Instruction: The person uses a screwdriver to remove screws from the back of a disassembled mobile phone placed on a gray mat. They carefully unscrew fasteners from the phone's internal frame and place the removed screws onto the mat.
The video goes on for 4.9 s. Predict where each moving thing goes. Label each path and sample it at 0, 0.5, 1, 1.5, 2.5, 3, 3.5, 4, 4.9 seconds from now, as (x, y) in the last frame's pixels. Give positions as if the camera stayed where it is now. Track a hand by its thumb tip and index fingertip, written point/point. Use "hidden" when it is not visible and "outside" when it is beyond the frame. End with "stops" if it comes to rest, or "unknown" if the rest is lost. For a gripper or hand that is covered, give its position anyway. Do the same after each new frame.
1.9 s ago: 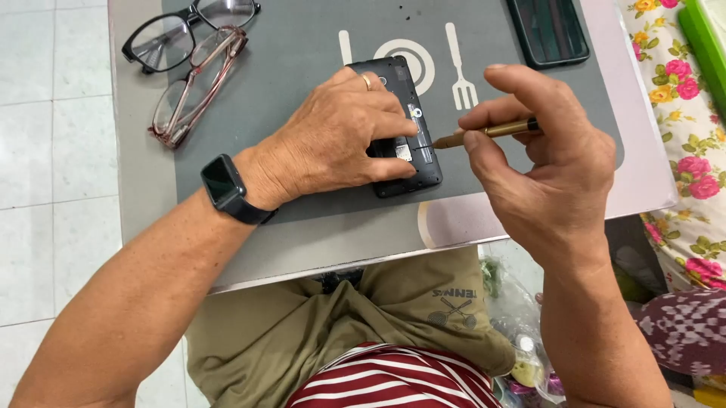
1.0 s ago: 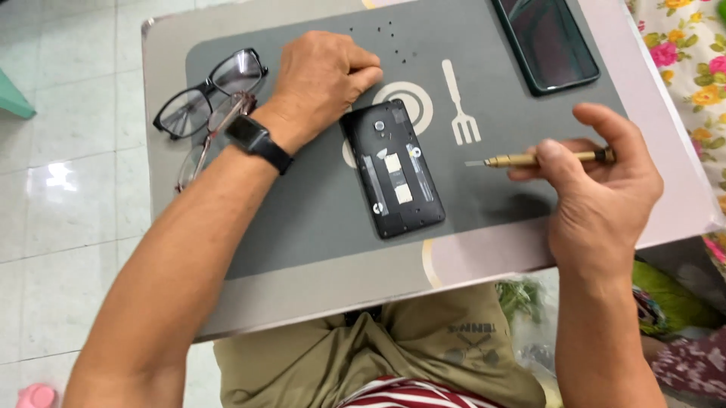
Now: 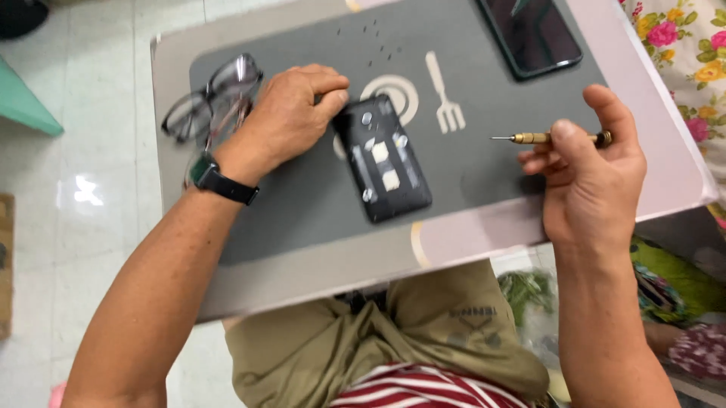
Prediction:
gold precision screwdriver: (549, 138) (488, 177) (492, 185) (488, 184) (508, 166) (476, 189) (432, 203) (406, 198) (394, 206)
left hand: (340, 91)/(341, 106) (338, 79)/(362, 62) (348, 54)/(391, 63) (347, 61)/(383, 72) (304, 39)/(333, 36) (351, 118)/(346, 111) (360, 129)/(346, 109) stops
right hand: (556, 127)/(587, 92) (489, 154)/(509, 126) (496, 163)/(511, 135) (493, 163)/(509, 135) (515, 157)/(550, 118) (476, 164)/(490, 137) (426, 180)/(424, 163) (386, 196)/(370, 170) (405, 210)/(350, 180)

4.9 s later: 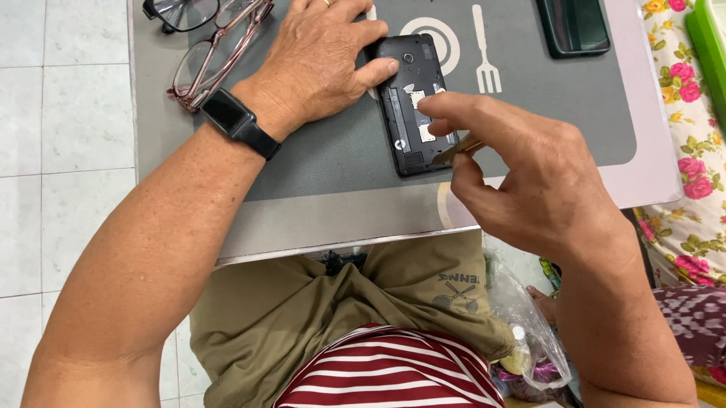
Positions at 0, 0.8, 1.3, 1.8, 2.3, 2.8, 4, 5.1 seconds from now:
right hand: (472, 152)/(427, 106) (435, 135)/(429, 108) (442, 124)/(454, 88) (434, 123)/(455, 100) (465, 131)/(433, 108) (452, 139)/(430, 117) (434, 139)/(415, 104) (467, 143)/(424, 100)

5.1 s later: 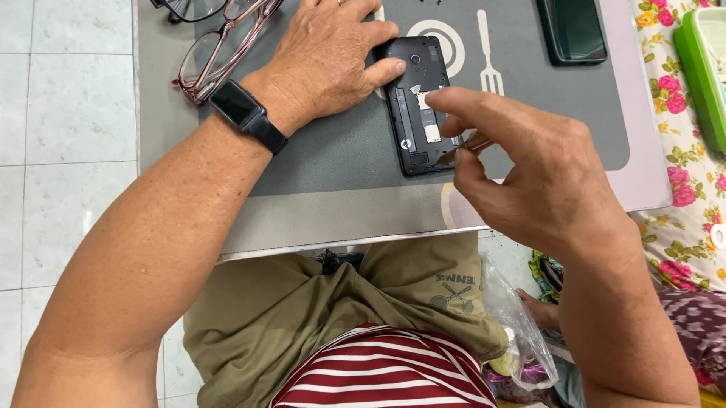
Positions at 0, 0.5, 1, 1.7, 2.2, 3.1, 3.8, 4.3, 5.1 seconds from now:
gold precision screwdriver: (472, 143) (478, 142) (481, 143) (473, 144) (468, 143) (478, 139) (482, 137) (474, 138) (487, 146)
left hand: (401, 65)/(391, 39) (401, 64)/(391, 39) (398, 64)/(390, 38) (399, 64)/(388, 44) (401, 64)/(390, 43) (399, 64)/(387, 45) (394, 60)/(385, 33) (400, 78)/(418, 43) (388, 22)/(387, 14)
right hand: (476, 144)/(437, 100) (466, 148)/(447, 93) (442, 132)/(450, 101) (446, 144)/(439, 101) (470, 142)/(434, 100) (441, 127)/(447, 104) (449, 126)/(448, 98) (468, 130)/(435, 94) (481, 140)/(445, 107)

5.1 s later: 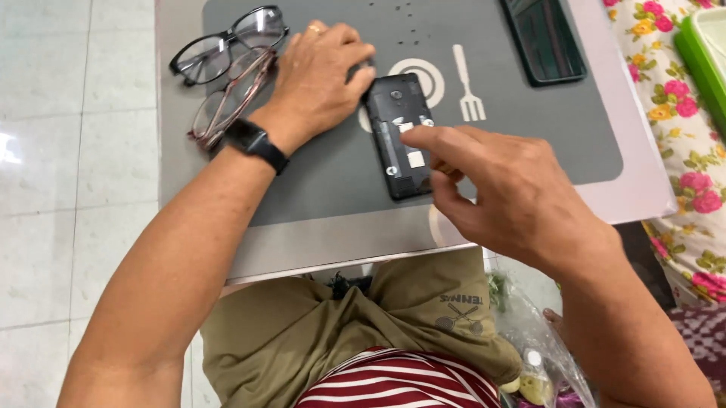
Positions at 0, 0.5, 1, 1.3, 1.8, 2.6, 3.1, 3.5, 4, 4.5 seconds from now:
gold precision screwdriver: (451, 172) (447, 156) (434, 167) (435, 169) (444, 165) (442, 168) (441, 168) (435, 171) (445, 171) (484, 63)
left hand: (369, 67)/(369, 60) (383, 96)/(371, 85) (392, 103)/(378, 82) (392, 106)/(377, 80) (392, 103)/(375, 82) (392, 104)/(379, 79) (392, 104)/(376, 80) (391, 104)/(375, 80) stops
right hand: (447, 166)/(409, 141) (425, 153)/(412, 132) (417, 168)/(392, 142) (431, 170)/(391, 139) (418, 159)/(407, 136) (418, 158)/(403, 140) (434, 159)/(403, 139) (444, 178)/(401, 139) (451, 168)/(411, 140) (480, 46)/(487, 1)

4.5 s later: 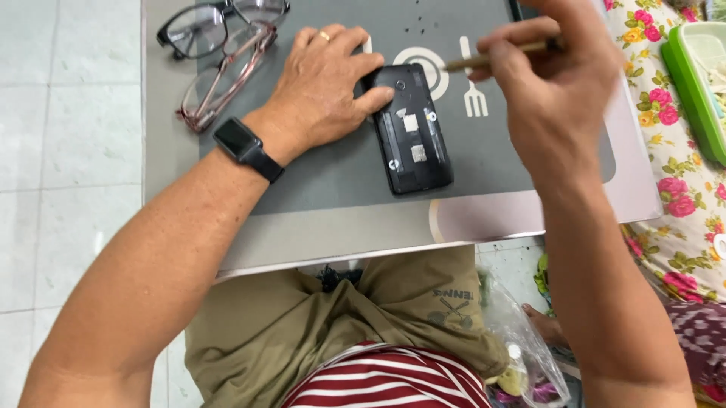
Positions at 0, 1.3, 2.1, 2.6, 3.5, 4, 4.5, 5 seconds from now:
gold precision screwdriver: (499, 56) (477, 16) (509, 16) (528, 18) (462, 188) (453, 193) (453, 188) (440, 181)
left hand: (388, 92)/(379, 72) (393, 26)/(395, 29) (373, 1)/(351, 31) (391, 124)/(389, 59) (398, 144)/(393, 56) (398, 146)/(386, 64) (399, 147)/(377, 69) (400, 148)/(371, 77)
right hand: (497, 37)/outside (480, 2)/(484, 6) outside/(517, 12) (548, 23)/(552, 14) (461, 168)/(471, 185) (438, 185)/(456, 193) (441, 176)/(460, 186) (444, 171)/(430, 169)

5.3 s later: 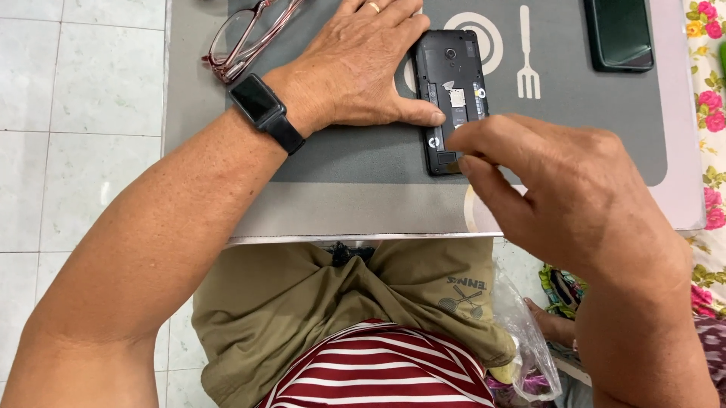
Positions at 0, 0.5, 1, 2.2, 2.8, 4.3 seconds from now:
gold precision screwdriver: (476, 162) (483, 153) (481, 150) (486, 146) stops
left hand: (441, 121)/(420, 41) (447, 121)/(422, 34) (441, 120)/(425, 33) (440, 124)/(424, 35) (439, 122)/(422, 32) (398, 47)/(408, 47)
right hand: (475, 154)/(459, 147) (482, 149)/(437, 114) (463, 131)/(440, 113) (476, 139)/(480, 129) (489, 143)/(463, 118) (484, 136)/(467, 111)

